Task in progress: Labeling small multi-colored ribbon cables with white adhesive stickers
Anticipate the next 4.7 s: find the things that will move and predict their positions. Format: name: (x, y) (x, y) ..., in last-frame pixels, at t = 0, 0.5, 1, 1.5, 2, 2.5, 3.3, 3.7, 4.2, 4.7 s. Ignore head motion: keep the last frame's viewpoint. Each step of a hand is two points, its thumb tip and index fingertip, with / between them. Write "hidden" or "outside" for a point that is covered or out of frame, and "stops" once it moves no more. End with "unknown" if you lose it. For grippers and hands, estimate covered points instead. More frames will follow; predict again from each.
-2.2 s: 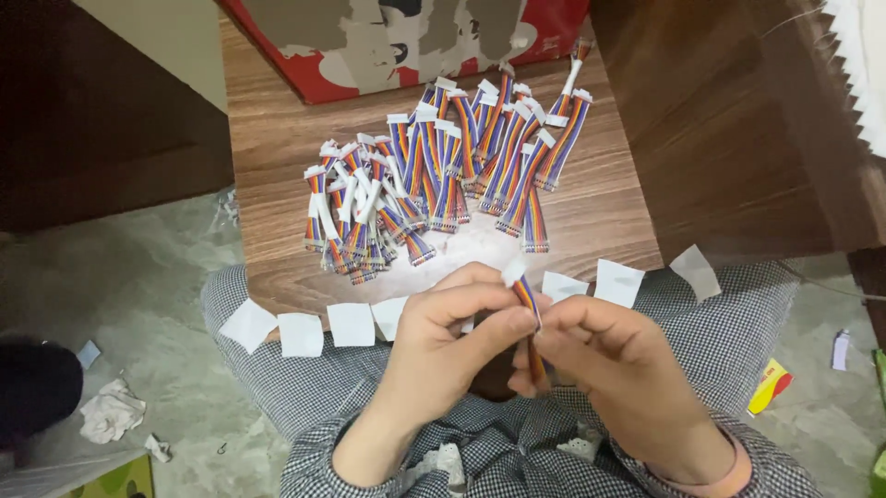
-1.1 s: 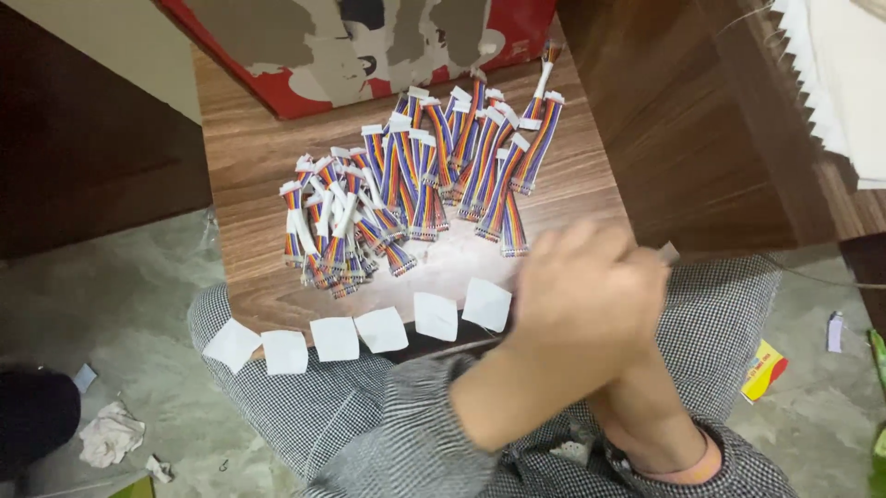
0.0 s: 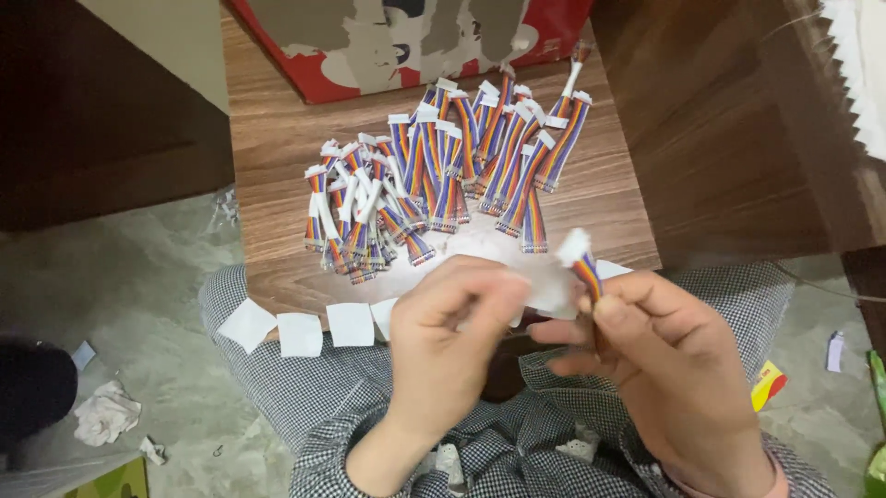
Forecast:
multi-colored ribbon cable: (594, 293) (557, 291) (538, 298) (535, 347) (536, 384) (541, 356) (520, 378) (512, 318) (379, 164) (370, 167)
multi-colored ribbon cable: (565, 142) (565, 142) (565, 142) (565, 142) (565, 142) (565, 142) (565, 142) (565, 142) (586, 131) (576, 155)
ribbon cable with white label: (572, 79) (572, 79) (572, 79) (572, 79) (572, 79) (572, 79) (572, 79) (572, 79) (572, 79) (572, 116)
white square sticker: (545, 290) (556, 313) (541, 298) (542, 319) (547, 378) (541, 356) (524, 330) (516, 319) (435, 234) (370, 167)
left hand: (505, 288)/(509, 279) (557, 314)/(551, 317) (550, 286)/(529, 305) (533, 372)/(541, 355) (544, 427)/(534, 391) (525, 365)/(537, 337) (554, 390)/(562, 369) (525, 342)/(525, 333) (396, 161)/(360, 170) (477, 248)/(461, 236)
right hand: (612, 304)/(586, 303) (583, 322)/(573, 292) (570, 338)/(569, 318) (568, 373)/(572, 359) (563, 385)/(549, 368) (565, 369)/(554, 350) (553, 383)/(526, 369) (549, 342)/(502, 330) (567, 186)/(569, 166) (593, 179)/(598, 119)

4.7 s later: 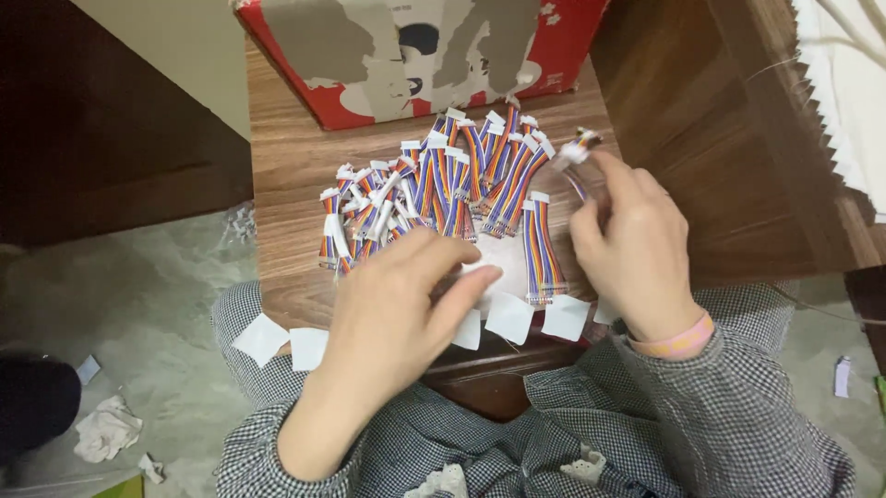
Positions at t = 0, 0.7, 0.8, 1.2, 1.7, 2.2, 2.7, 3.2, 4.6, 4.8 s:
multi-colored ribbon cable: (579, 187) (562, 323) (555, 322) (529, 338) (528, 317) (492, 326) (500, 346) (492, 329) (483, 371) (491, 377)
white square sticker: (260, 339) (260, 339) (260, 339) (260, 339) (260, 339) (227, 341) (438, 346) (489, 349) (496, 350) (508, 364)
left hand: (486, 275)/(471, 262) (519, 284)/(511, 271) (519, 288)/(510, 270) (523, 351)/(518, 346) (256, 318)/(243, 301) (225, 350)/(210, 334) (471, 370)/(394, 265) (492, 342)/(485, 338) (478, 409)/(492, 359) (488, 395)/(499, 387)
right hand: (595, 209)/(599, 154) (575, 298)/(523, 319) (567, 316)/(522, 331) (546, 349)/(520, 375) (553, 329)/(530, 347) (512, 334)/(493, 348) (519, 354)/(496, 360) (516, 351)/(501, 319) (525, 394)/(517, 383) (531, 399)/(538, 394)

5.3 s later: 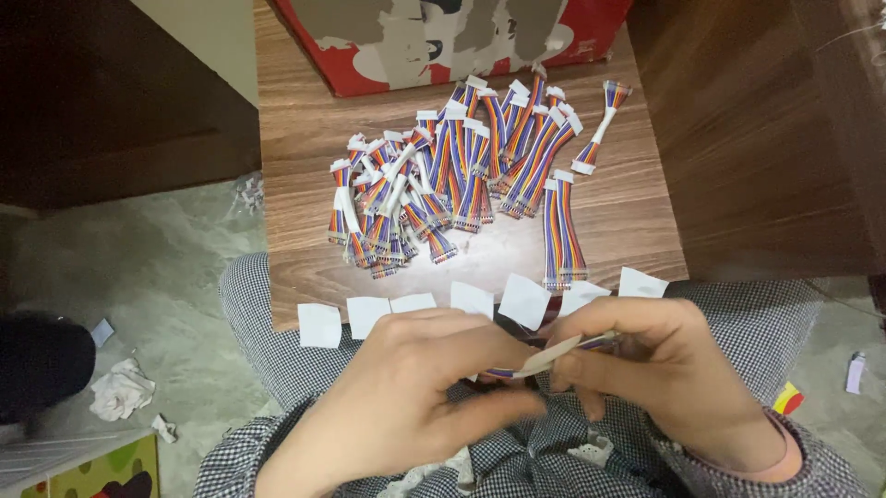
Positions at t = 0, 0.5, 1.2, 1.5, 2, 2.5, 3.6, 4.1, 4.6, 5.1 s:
multi-colored ribbon cable: (544, 360) (526, 363) (533, 362) (541, 364) (519, 338) (406, 163) (392, 185) stops
multi-colored ribbon cable: (568, 225) (568, 225) (568, 225) (568, 225) (568, 225) (574, 213) (485, 344) (488, 316) (529, 295) (526, 295)
white square sticker: (547, 357) (527, 362) (533, 361) (546, 363) (524, 342) hidden (392, 185) stops
white square sticker: (320, 325) (320, 325) (320, 325) (320, 325) (320, 325) (320, 325) (320, 325) (282, 318) (480, 320) (469, 329)
left hand: (526, 411)/(517, 378) (523, 381)/(525, 359) (526, 359)/(514, 352) (541, 385)/(553, 332) (531, 369)/(533, 324) (384, 149)/(362, 183) (471, 355)/(466, 339) (308, 347)/(299, 338) (494, 398)/(453, 306) (447, 335)/(441, 317)
right hand: (563, 375)/(548, 348) (564, 380)/(553, 362) (547, 375)/(534, 349) (548, 383)/(541, 372) (531, 373)/(514, 351) (562, 235)/(599, 220) (509, 353)/(493, 377) (507, 325)/(485, 348) (544, 309)/(522, 320) (540, 313)/(525, 296)

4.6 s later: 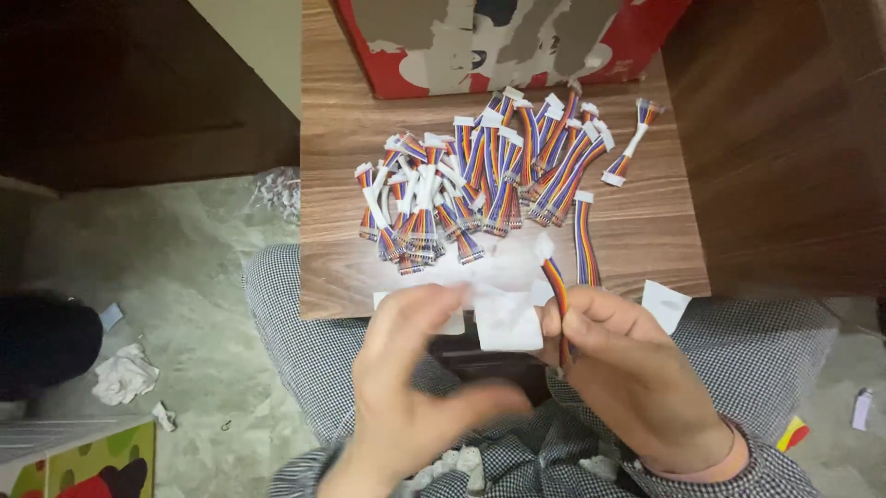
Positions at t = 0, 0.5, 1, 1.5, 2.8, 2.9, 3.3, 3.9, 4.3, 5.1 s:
multi-colored ribbon cable: (561, 302) (557, 301) (526, 310) (519, 316) (558, 359) (547, 347) (554, 354) (532, 335) (523, 318) hidden
white square sticker: (508, 322) (500, 329) (515, 335) (522, 324) (552, 362) (541, 349) (548, 356) (530, 332) (519, 319) hidden
left hand: (514, 401)/(482, 307) (472, 335)/(468, 316) (522, 329)/(496, 330) (509, 290)/(501, 289) (530, 381)/(540, 353) (523, 377)/(530, 360) (532, 358)/(518, 356) (547, 364)/(537, 355) (521, 320)/(514, 318) (492, 246)/(485, 191)
right hand: (570, 318)/(547, 327) (565, 322)/(550, 304) (546, 351)/(526, 322) (543, 362)/(543, 349) (562, 381)/(549, 359) (557, 384)/(542, 364) (549, 395)/(549, 357) (540, 385)/(510, 354) (548, 365)/(519, 341) (606, 259)/(596, 252)

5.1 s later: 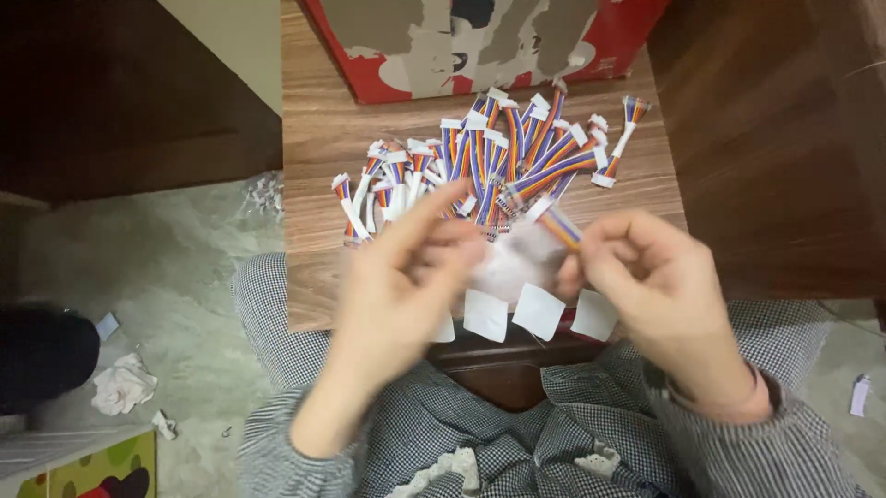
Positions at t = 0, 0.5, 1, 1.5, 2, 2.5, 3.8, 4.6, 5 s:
multi-colored ribbon cable: (570, 238) (520, 347) (527, 326) (526, 340) (547, 297) (505, 319) (499, 367) (524, 380) (528, 387)
white square sticker: (381, 315) (381, 315) (381, 315) (472, 347) (457, 315) (499, 338) (493, 347) (516, 376) (520, 388)
left hand: (470, 251)/(461, 197) (515, 350)/(515, 349) (386, 343)/(389, 323) (490, 374)/(479, 346) (452, 340)/(457, 330) (509, 338)/(497, 340) (493, 385)/(502, 352) (506, 411)/(504, 392) (523, 438)/(514, 402)
right hand: (587, 257)/(576, 251) (534, 353)/(513, 367) (541, 333)/(518, 352) (545, 336)/(512, 347) (553, 327)/(533, 319) (533, 355)/(524, 322) (529, 386)/(519, 373) (539, 402)/(537, 362) (547, 396)/(541, 385)

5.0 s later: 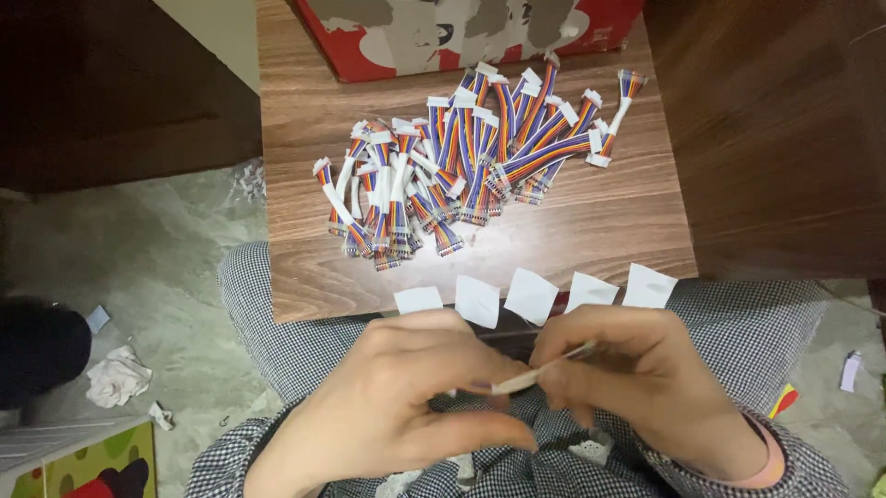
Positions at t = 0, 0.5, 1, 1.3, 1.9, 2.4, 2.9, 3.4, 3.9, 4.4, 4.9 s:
multi-colored ribbon cable: (526, 378) (513, 357) (529, 363) (522, 344) (515, 362) (512, 341) (398, 186) hidden hidden hidden hidden
multi-colored ribbon cable: hidden hidden hidden hidden hidden hidden hidden hidden (597, 182) (541, 326) (553, 293)
white square sticker: (518, 380) (510, 357) (523, 362) (522, 343) (522, 366) (514, 342) hidden hidden hidden hidden hidden
left hand: (520, 429)/(511, 392) (511, 377)/(522, 348) (518, 375)/(521, 355) (529, 390)/(527, 334) (528, 387)/(514, 376) (529, 361)/(516, 359) (405, 200)/(395, 225) (501, 167)/(490, 164) (544, 223)/(545, 220) (540, 334)/(545, 337) (429, 333)/(422, 305)
right hand: (545, 383)/(540, 372) (545, 378)/(538, 350) (536, 389)/(534, 364) (549, 364)/(544, 340) (539, 383)/(514, 367) (521, 374)/(516, 374) (575, 298)/(565, 276) (626, 265)/(617, 248) (626, 230)/(588, 199) (558, 350)/(539, 369) (565, 303)/(537, 313)

